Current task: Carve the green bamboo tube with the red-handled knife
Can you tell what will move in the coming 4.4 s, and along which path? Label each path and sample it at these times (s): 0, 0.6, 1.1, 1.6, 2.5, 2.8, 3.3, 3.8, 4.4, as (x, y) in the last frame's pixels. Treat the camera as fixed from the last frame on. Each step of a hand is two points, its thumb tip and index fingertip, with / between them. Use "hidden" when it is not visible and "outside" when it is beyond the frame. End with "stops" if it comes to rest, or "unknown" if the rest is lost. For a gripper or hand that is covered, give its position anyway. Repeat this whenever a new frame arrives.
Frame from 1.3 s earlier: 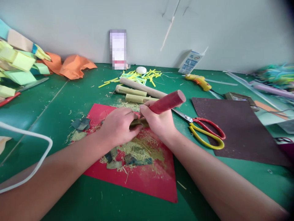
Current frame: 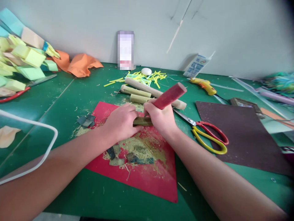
red-handled knife: (164, 101) (158, 101) (159, 102) (163, 101) (165, 105) (159, 103) (156, 105) (161, 102) (161, 103)
right hand: (147, 107)/(151, 113) (143, 110)/(148, 114) (144, 109)/(147, 114) (146, 108)/(151, 113) (147, 108)/(151, 116) (143, 108)/(146, 114) (141, 110)/(145, 115) (144, 107)/(147, 112) (142, 110)/(149, 117)

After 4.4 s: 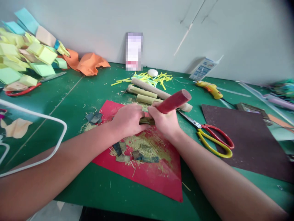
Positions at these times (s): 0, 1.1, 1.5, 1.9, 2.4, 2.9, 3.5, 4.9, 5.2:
red-handled knife: (169, 104) (169, 103) (166, 101) (169, 101) (178, 105) (183, 109) (180, 110) (168, 103) (168, 103)
right hand: (149, 110)/(156, 117) (151, 107)/(153, 113) (149, 108)/(153, 113) (151, 108)/(156, 114) (156, 107)/(159, 115) (158, 107)/(159, 116) (156, 108)/(156, 116) (152, 108)/(154, 114) (150, 108)/(154, 113)

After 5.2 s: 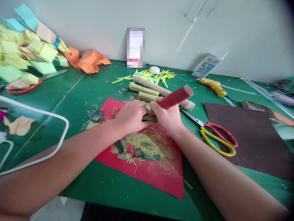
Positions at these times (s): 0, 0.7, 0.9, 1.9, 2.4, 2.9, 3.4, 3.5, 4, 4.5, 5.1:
red-handled knife: (170, 101) (173, 101) (171, 100) (167, 100) (178, 100) (180, 102) (176, 104) (175, 104) (182, 101) (178, 101) (170, 100)
left hand: (150, 120)/(146, 117) (151, 120)/(146, 116) (150, 120)/(145, 115) (151, 120)/(147, 117) (151, 121)/(146, 117) (151, 122)/(146, 118) (152, 122)/(147, 117) (152, 121)/(148, 117) (151, 120)/(146, 116) (150, 120)/(146, 116) (153, 123)/(152, 118)
right hand: (152, 105)/(157, 111) (154, 105)/(158, 111) (154, 105)/(157, 111) (151, 107)/(157, 114) (159, 94)/(160, 101) (164, 95)/(162, 106) (157, 102)/(157, 107) (156, 103)/(157, 109) (163, 102)/(161, 110) (162, 98)/(159, 105) (154, 101)/(160, 109)

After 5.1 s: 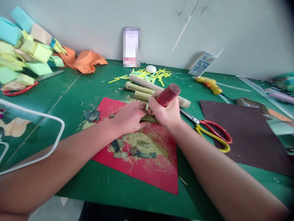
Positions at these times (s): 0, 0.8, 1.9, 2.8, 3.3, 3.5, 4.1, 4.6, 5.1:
red-handled knife: (164, 98) (168, 100) (172, 95) (166, 97) (172, 94) (167, 96) (173, 93) (167, 95) (172, 93)
right hand: (149, 100)/(155, 108) (152, 104)/(155, 109) (156, 99)/(156, 107) (151, 103)/(156, 107) (156, 98)/(157, 106) (152, 100)/(156, 107) (157, 98)/(157, 105) (152, 100)/(157, 105) (157, 99)/(157, 105)

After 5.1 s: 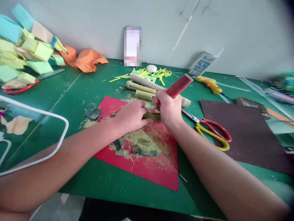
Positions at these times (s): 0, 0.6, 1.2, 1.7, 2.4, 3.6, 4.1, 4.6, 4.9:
red-handled knife: (174, 91) (168, 94) (172, 92) (170, 93) (172, 94) (167, 93) (171, 93) stops
right hand: (158, 97)/(158, 104) (152, 96)/(158, 104) (155, 96)/(156, 104) (154, 98)/(157, 105) (156, 98)/(156, 105) (152, 98)/(158, 104) (155, 99)/(156, 106) stops

